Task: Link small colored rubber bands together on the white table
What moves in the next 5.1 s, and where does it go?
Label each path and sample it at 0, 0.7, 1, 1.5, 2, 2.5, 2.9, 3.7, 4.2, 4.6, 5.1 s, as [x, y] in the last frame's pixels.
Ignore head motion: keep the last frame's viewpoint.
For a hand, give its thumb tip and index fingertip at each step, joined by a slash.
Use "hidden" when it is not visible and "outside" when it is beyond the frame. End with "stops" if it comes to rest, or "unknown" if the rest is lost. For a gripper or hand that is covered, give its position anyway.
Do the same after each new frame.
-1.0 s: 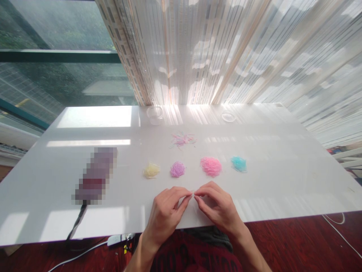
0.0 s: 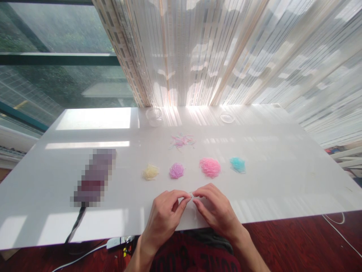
turquoise rubber band: [192, 196] [193, 197] [193, 198] [230, 175] [244, 162] hidden hidden hidden hidden hidden hidden
left hand: [187, 200]/[188, 199] [186, 198]/[189, 198] [187, 198]/[188, 199] [187, 200]/[187, 193] [186, 199]/[187, 196] [183, 194]/[186, 188] [185, 193]/[187, 196] [185, 195]/[186, 191] [183, 195]/[184, 195] [183, 198]/[187, 198] [183, 200]/[188, 200]
right hand: [196, 199]/[193, 197] [198, 198]/[196, 201] [199, 198]/[197, 202] [231, 178]/[229, 178] [245, 163]/[244, 163] [228, 181]/[224, 179] [194, 193]/[190, 192] [192, 193]/[189, 193] [193, 194]/[191, 196] [195, 194]/[193, 196] [195, 198]/[193, 199]

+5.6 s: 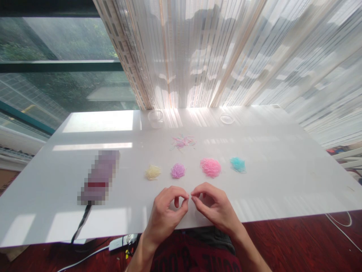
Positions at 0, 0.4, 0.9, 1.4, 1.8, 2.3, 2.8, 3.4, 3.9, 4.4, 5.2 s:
pale yellow rubber band: [190, 196] [189, 194] [191, 192] [191, 192] [189, 191] [190, 192] [189, 194] [148, 165] [150, 164] hidden hidden
left hand: [184, 199]/[188, 200] [183, 197]/[185, 197] [184, 197]/[189, 196] [186, 194]/[191, 193] [186, 194]/[191, 192] [185, 193]/[188, 194] [184, 194]/[186, 195] [145, 166]/[146, 166] [146, 165]/[148, 165] [160, 172]/[158, 167] [181, 143]/[182, 140]
right hand: [194, 197]/[192, 197] [196, 195]/[192, 194] [198, 194]/[192, 192] [198, 193]/[192, 193] [194, 196]/[190, 190] [195, 193]/[192, 195] [195, 193]/[194, 197] [195, 193]/[190, 194] [195, 194]/[190, 195] [195, 194]/[191, 197] [200, 189]/[196, 191]

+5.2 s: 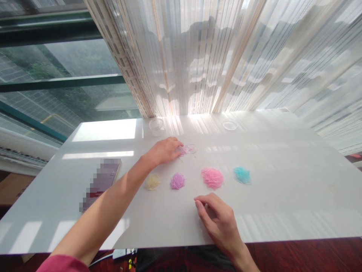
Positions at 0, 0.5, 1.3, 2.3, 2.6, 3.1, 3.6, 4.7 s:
small bunch of pink and purple rubber bands: hidden [181, 147] [188, 193] [186, 203] [186, 204] [188, 204] stops
left hand: [181, 151]/[183, 148] [179, 147]/[181, 149] [184, 196]/[189, 196] [179, 205]/[182, 207] [181, 207]/[184, 208] [185, 207]/[187, 207] [184, 206]/[185, 206] [186, 207]/[184, 208]
right hand: [199, 203]/[195, 205] [199, 204]/[195, 205] [195, 207]/[193, 199] [193, 203]/[188, 201] [191, 206]/[187, 203] [194, 207]/[190, 207] stops

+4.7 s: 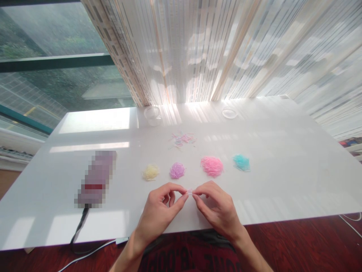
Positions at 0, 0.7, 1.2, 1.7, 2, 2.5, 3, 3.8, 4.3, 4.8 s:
left hand: [186, 195]/[185, 196] [188, 195]/[191, 194] [186, 195]/[189, 196] [170, 174]/[172, 172] [173, 178]/[172, 175] [184, 193]/[186, 190] [181, 194]/[184, 194] [176, 194]/[180, 196] [181, 198]/[183, 198] [184, 199]/[183, 199]
right hand: [196, 195]/[193, 195] [198, 193]/[195, 192] [198, 193]/[195, 192] [198, 192]/[195, 191] [198, 192]/[195, 191] [197, 189]/[191, 187] [191, 195]/[187, 192] [191, 194]/[188, 189] [193, 195]/[190, 196] [196, 195]/[194, 199]

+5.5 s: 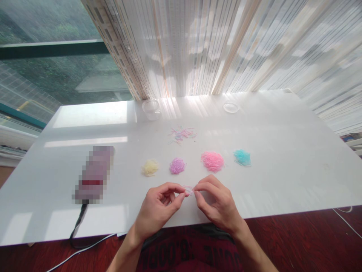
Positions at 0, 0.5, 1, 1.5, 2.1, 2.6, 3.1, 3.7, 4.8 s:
pink rubber band: hidden hidden [219, 173] [221, 162] hidden hidden hidden hidden hidden
left hand: [184, 194]/[186, 193] [185, 195]/[186, 193] [185, 195]/[188, 191] [179, 187]/[182, 186] stops
right hand: [197, 191]/[193, 194] [194, 193]/[192, 195] [221, 174]/[220, 175] [221, 166]/[221, 163] [223, 171]/[222, 168] [220, 164]/[219, 166] [219, 164]/[218, 165] [186, 168]/[183, 171] [196, 188]/[191, 185]

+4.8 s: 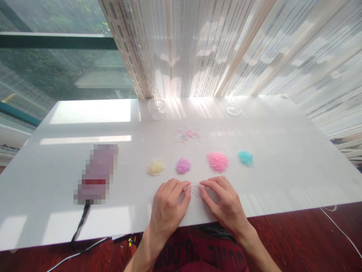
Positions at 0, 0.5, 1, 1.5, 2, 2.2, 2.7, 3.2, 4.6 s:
right hand: [203, 187]/[199, 184] [191, 167]/[188, 165] [193, 167]/[189, 165] [217, 166]/[215, 163] [231, 165]/[230, 163] [231, 165]/[229, 163] [233, 165]/[231, 162] [197, 165]/[191, 164] [229, 175]/[226, 169]

